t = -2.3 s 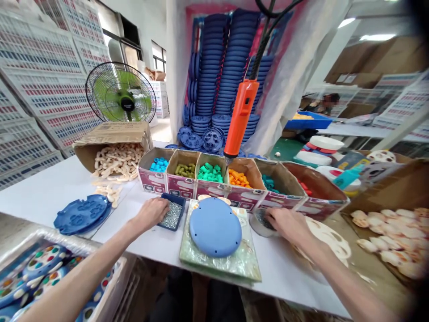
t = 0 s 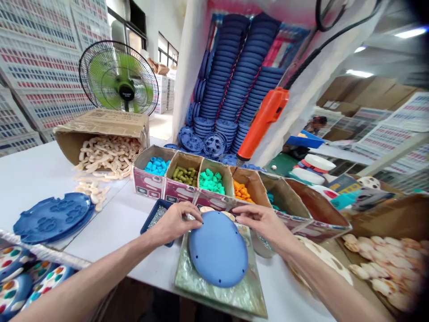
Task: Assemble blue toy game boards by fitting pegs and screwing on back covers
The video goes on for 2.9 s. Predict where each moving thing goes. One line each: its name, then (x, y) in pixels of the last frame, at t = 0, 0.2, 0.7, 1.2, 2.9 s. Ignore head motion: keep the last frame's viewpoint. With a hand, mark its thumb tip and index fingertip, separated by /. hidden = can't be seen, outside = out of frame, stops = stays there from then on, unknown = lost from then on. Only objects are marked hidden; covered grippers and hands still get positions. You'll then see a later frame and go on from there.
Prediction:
left hand: (202, 225)/(204, 225) (204, 225)/(206, 224) (167, 222)/(168, 227) (165, 219)/(165, 226) (165, 227)/(166, 231)
right hand: (234, 217)/(231, 212) (254, 230)/(248, 224) (272, 235)/(267, 239) (269, 233)/(264, 237) unknown

